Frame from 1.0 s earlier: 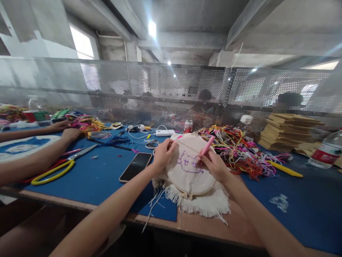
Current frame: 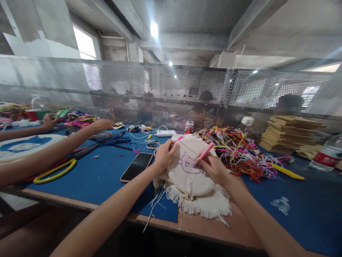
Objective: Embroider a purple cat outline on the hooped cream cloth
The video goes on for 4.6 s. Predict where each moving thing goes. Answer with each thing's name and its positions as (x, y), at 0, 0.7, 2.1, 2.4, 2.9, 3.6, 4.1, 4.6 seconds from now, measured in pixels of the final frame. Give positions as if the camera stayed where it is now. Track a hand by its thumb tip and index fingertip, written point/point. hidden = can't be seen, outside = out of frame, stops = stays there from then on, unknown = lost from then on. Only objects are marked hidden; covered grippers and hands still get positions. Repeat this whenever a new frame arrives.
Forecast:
hooped cream cloth with purple cat outline: (192, 170) (192, 170) (192, 166) stops
pink punch needle: (205, 153) (207, 151) (212, 147) (209, 149) (199, 161) (194, 167) (211, 150) (210, 150)
right hand: (197, 160)/(197, 159) (200, 156)/(200, 157) (203, 153)/(201, 155) (201, 156)/(199, 157) (195, 164)/(194, 166) (193, 166)/(190, 165) (203, 155)/(201, 154) (201, 157)/(201, 157)

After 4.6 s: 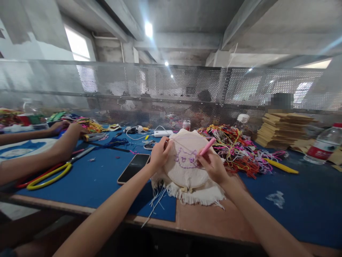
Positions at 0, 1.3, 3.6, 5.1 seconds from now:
hooped cream cloth with purple cat outline: (189, 163) (192, 183) (194, 186) (194, 186)
pink punch needle: (206, 148) (194, 155) (192, 162) (187, 158)
scissors with red and yellow handles: (62, 166) (62, 166) (73, 175) (255, 187)
left hand: (172, 142)/(171, 145) (176, 157)/(173, 162) (195, 158)/(198, 167) (189, 153)/(189, 163)
right hand: (198, 156)/(198, 156) (191, 164)/(195, 166) (82, 175)/(87, 176) (246, 194)/(244, 186)

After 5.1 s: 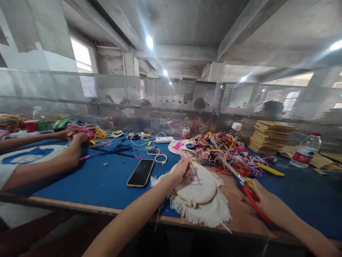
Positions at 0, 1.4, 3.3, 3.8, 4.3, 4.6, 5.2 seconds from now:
scissors with red and yellow handles: (246, 186) (219, 186) (133, 171) (123, 167) (128, 166) stops
right hand: (239, 193)/(238, 187) (224, 192)/(218, 179) (130, 173)/(133, 170) (123, 156)/(125, 158) (194, 162)/(194, 167) (194, 165)/(192, 170) (189, 162)/(190, 168)

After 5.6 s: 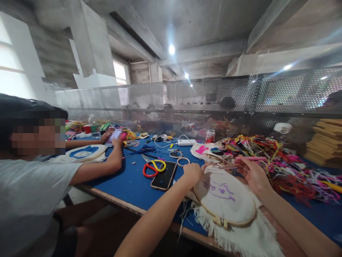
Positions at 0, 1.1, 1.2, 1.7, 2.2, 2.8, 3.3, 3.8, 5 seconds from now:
hooped cream cloth with purple cat outline: (224, 198) (225, 185) (225, 185) (225, 184) (225, 184) (220, 196) stops
pink punch needle: (249, 159) (242, 168) (242, 167) (244, 163) (243, 162) (255, 157) (233, 168) (258, 152) (248, 181)
purple yarn strand: (220, 167) (224, 156) (224, 156) (224, 157) (224, 156) (223, 163) (219, 163) (225, 161) (202, 156)
left hand: (205, 166)/(197, 171) (210, 153)/(203, 158) (211, 152)/(203, 159) (211, 153)/(204, 159) (210, 152)/(204, 158) (207, 166)/(205, 163) (223, 166)/(226, 170) (214, 172)/(215, 172) (191, 148)/(191, 148)
right hand: (240, 159)/(238, 159) (230, 172)/(230, 172) (229, 171)/(229, 171) (233, 166)/(233, 168) (232, 165)/(233, 166) (250, 156)/(255, 163) (238, 176)/(237, 179) (246, 153)/(245, 154) (251, 188)/(256, 188)

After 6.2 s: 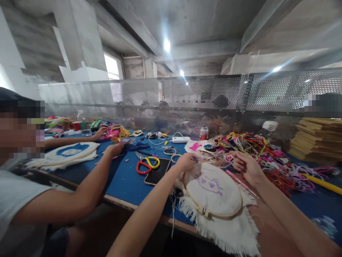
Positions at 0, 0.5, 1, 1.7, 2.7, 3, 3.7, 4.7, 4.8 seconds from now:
purple yarn strand: (200, 161) (181, 156) (174, 142) (197, 163) (176, 153) (172, 151) (176, 156) stops
left hand: (197, 162)/(198, 162) (179, 145)/(182, 150) (166, 139)/(166, 132) (199, 165)/(200, 164) (181, 151)/(183, 152) (172, 141)/(170, 141) (195, 159)/(200, 152) (215, 174)/(219, 173) (215, 169)/(213, 176)
right hand: (235, 153)/(235, 156) (250, 149)/(251, 150) (252, 147)/(251, 149) (255, 145)/(254, 147) (289, 151)/(291, 152) (326, 158)/(328, 161) unknown

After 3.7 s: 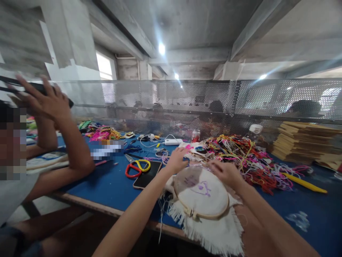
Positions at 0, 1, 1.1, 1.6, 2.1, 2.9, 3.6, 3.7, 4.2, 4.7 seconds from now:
left hand: (186, 161)/(190, 154) (203, 175)/(208, 174) (204, 171)/(202, 178) (163, 137)/(164, 140) (169, 152)/(169, 152) (203, 169)/(209, 164) (207, 167)/(202, 170) (206, 166)/(200, 169) (188, 151)/(184, 156) (202, 164)/(202, 167)

